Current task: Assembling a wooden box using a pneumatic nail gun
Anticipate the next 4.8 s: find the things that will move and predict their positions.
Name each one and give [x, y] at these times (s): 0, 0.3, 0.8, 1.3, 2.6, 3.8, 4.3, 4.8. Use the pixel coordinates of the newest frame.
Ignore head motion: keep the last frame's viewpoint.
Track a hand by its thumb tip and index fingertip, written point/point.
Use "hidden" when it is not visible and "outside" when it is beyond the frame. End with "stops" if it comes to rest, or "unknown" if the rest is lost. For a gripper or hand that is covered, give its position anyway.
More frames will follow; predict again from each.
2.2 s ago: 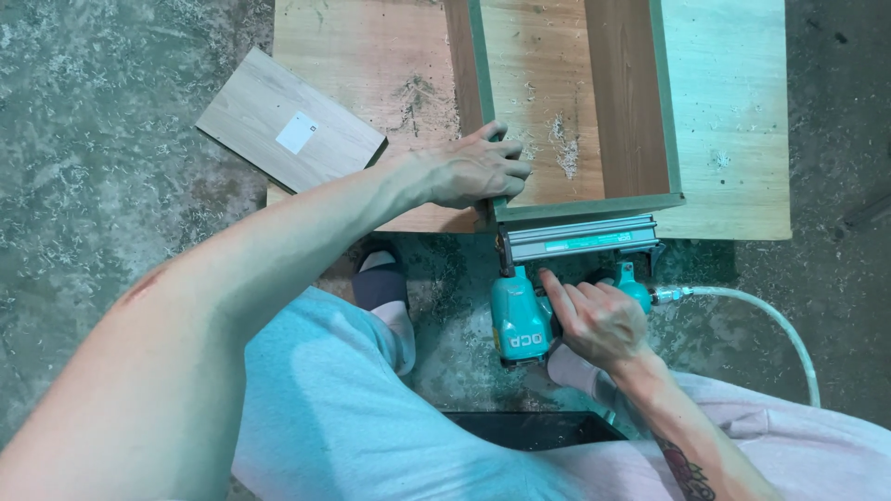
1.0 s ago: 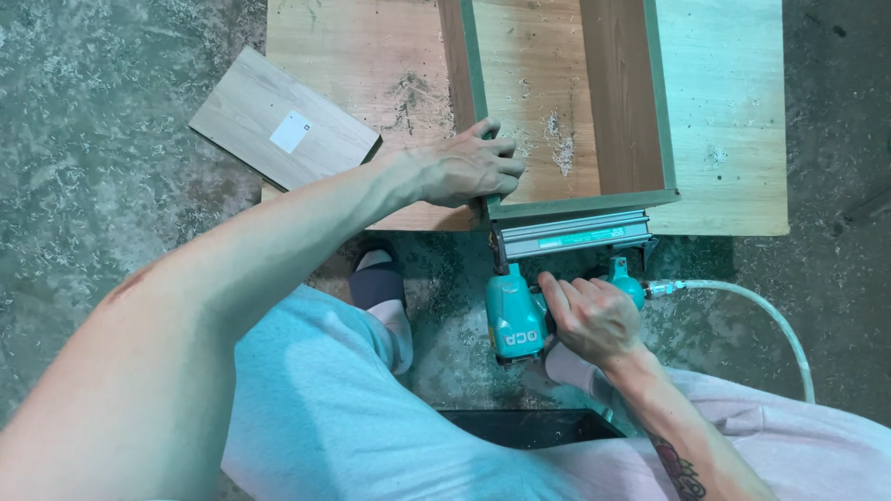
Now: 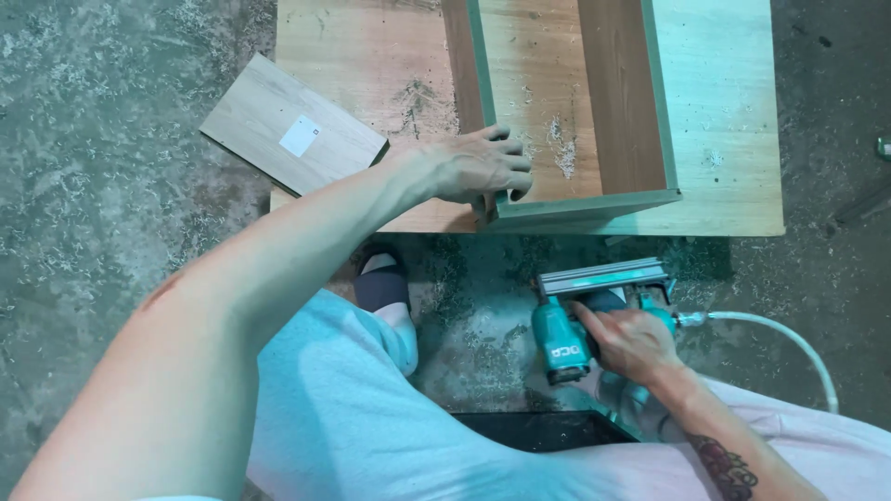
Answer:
teal pneumatic nail gun: [592, 315] [729, 290] [727, 198] [705, 179] [705, 179] [753, 208] [711, 286] [557, 287]
three-sided wooden box frame: [564, 104] [581, 104] [558, 91] [565, 88] [567, 90] [584, 118] [584, 118] [577, 115]
left hand: [478, 215]/[511, 190] [470, 192]/[528, 163] [448, 222]/[430, 149] [500, 234]/[481, 207] [488, 229]/[484, 213] [469, 226]/[517, 125] [440, 162]/[512, 128] [465, 172]/[517, 117]
right hand: [604, 330]/[579, 301] [733, 311]/[725, 285] [695, 225]/[721, 186] [511, 144]/[519, 164] [488, 158]/[514, 197] [717, 245]/[752, 201] [708, 313]/[699, 273] [562, 302]/[545, 277]

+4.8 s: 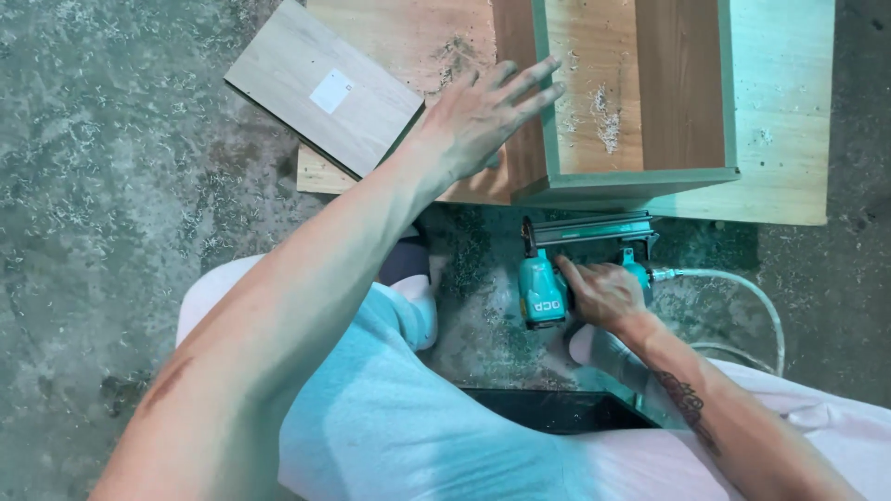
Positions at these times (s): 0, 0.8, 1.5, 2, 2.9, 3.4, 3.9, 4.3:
teal pneumatic nail gun: [575, 266] [570, 261] [571, 272] [555, 284] [559, 284] [578, 284] [610, 291] [778, 241]
three-sided wooden box frame: [622, 86] [620, 90] [625, 100] [603, 79] [620, 87] [608, 88] [607, 84] [594, 81]
left hand: [494, 139]/[560, 83] outside/[552, 11] unknown
right hand: [577, 280]/[561, 255] [566, 291]/[558, 257] [572, 290]/[552, 262] [556, 308]/[536, 276] [560, 302]/[539, 267] [582, 322]/[561, 272] [618, 337]/[593, 276] [766, 279]/[759, 229]

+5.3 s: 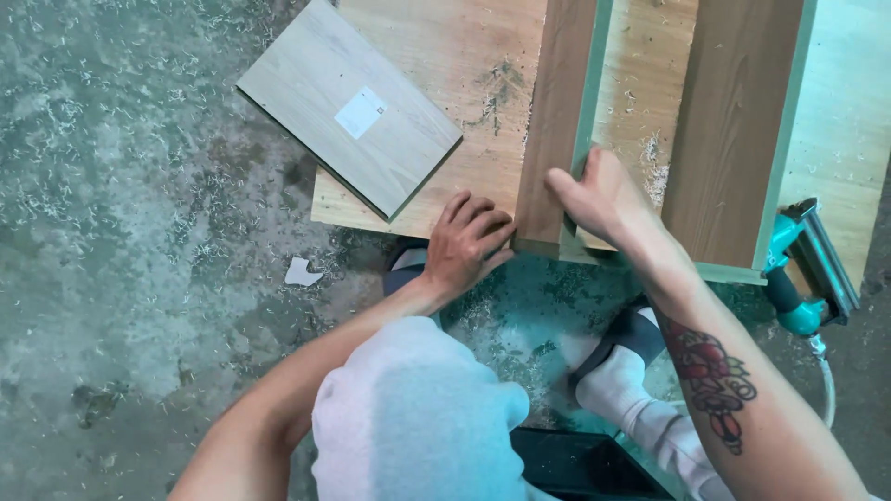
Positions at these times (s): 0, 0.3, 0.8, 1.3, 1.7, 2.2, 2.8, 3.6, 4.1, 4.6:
left hand: [518, 252]/[518, 226] [514, 246]/[511, 236] [509, 241]/[509, 236] [510, 238]/[508, 234] [511, 238]/[509, 230] [511, 240]/[508, 236] [510, 241]/[509, 236] [512, 243]/[510, 237] [508, 255]/[504, 240] [730, 60]/[649, 59]
right hand: [556, 176]/[567, 188] [552, 176]/[563, 191] [551, 167]/[565, 187] [550, 169]/[564, 187] [550, 173]/[563, 194] [545, 172]/[561, 190] [542, 175]/[559, 194] [547, 176]/[561, 200] [803, 185]/[807, 155] [784, 324]/[826, 273]

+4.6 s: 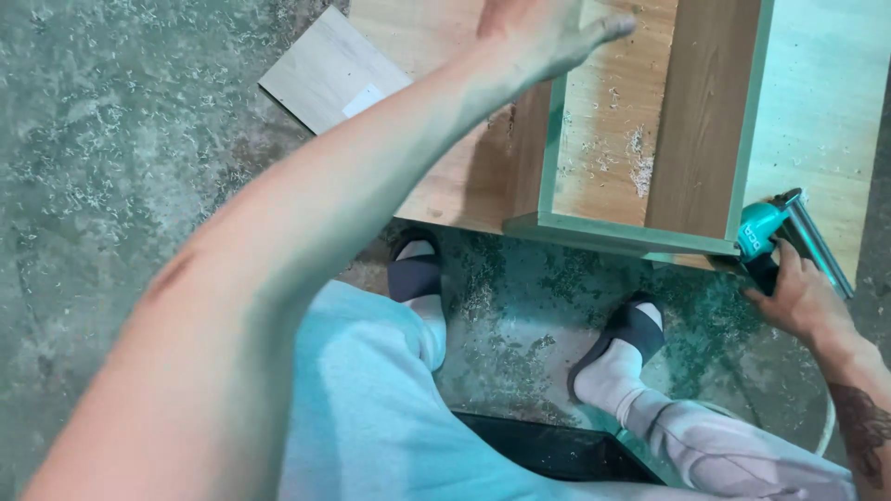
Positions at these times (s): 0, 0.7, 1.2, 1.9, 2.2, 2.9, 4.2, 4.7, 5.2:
teal pneumatic nail gun: [781, 241] [775, 288] [588, 337] [537, 296] [538, 294] [539, 292] [538, 294] [672, 357] [728, 271]
three-sided wooden box frame: [640, 122] [636, 128] [652, 127] [649, 119] [646, 114] [643, 114] [637, 114] [620, 101] [620, 101]
left hand: [629, 18]/[569, 29] [520, 246]/[549, 199] [521, 241]/[544, 207] [516, 242]/[530, 203] [515, 240]/[528, 201] [507, 234]/[525, 201] [510, 240]/[520, 200] [485, 143]/[486, 96] [475, 279]/[487, 209]
right hand: [754, 293]/[789, 241] [761, 330]/[777, 278] [592, 382]/[578, 321] [526, 338]/[524, 289] [528, 336]/[524, 288] [529, 331]/[525, 287] [533, 325]/[525, 283] [685, 399]/[658, 341] unknown

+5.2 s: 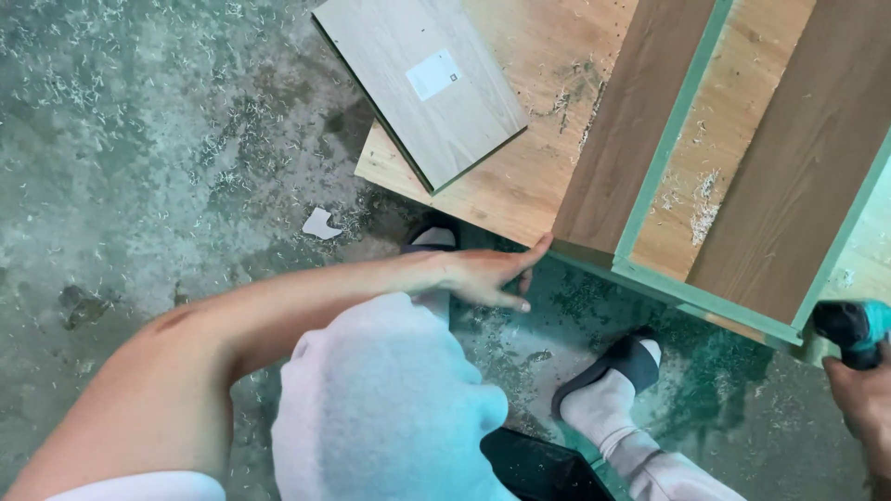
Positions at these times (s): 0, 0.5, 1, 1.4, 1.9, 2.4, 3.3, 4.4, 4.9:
teal pneumatic nail gun: [760, 347] [839, 275] [832, 282] [836, 285] [783, 323] [616, 398] [582, 340] [589, 347] [588, 346]
three-sided wooden box frame: [738, 160] [738, 160] [738, 160] [738, 160] [732, 141] [729, 149] [740, 153] stops
left hand: [520, 312]/[550, 235] [531, 309]/[563, 235] [531, 301]/[573, 240] [589, 275]/[677, 207] [567, 219]/[616, 214] [576, 178]/[666, 206] [604, 183]/[648, 206] [626, 187]/[640, 223] [614, 186]/[639, 222]

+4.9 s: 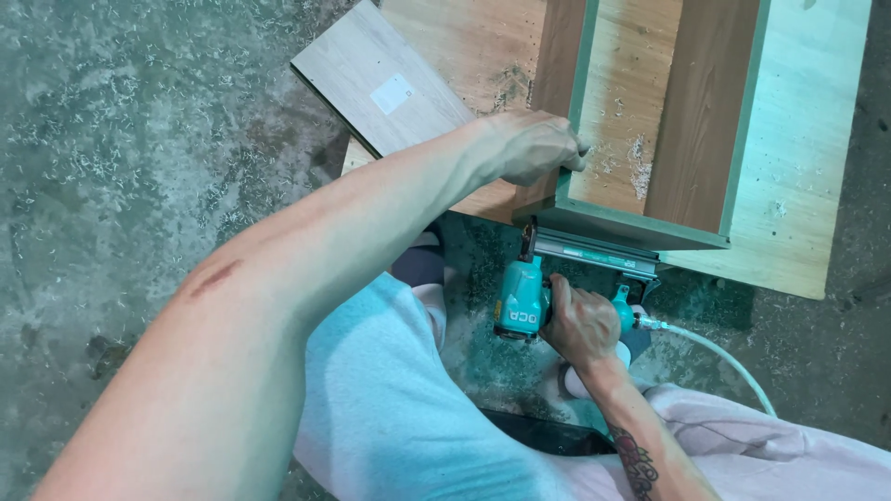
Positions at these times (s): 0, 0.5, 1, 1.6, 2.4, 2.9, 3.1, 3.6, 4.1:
teal pneumatic nail gun: [564, 287] [567, 288] [767, 310] [829, 226] [841, 279] stops
three-sided wooden box frame: [643, 117] [640, 115] [638, 116] [622, 110] [672, 114] [651, 95] [656, 108] [631, 134] [607, 128]
left hand: [546, 156]/[575, 179] [543, 155]/[576, 174] [528, 184]/[558, 111] [496, 218]/[499, 195] [612, 227]/[559, 194] [607, 230]/[556, 211] [591, 228]/[547, 219] [545, 219]/[461, 196] [510, 231]/[464, 216]
right hand: [556, 303]/[555, 276] [554, 320]/[554, 268] [742, 320]/[740, 299] [800, 238]/[819, 223] [725, 208]/[739, 197] [684, 233]/[680, 241] [682, 256]/[684, 265] [637, 277]/[641, 282] [739, 164]/[728, 134]

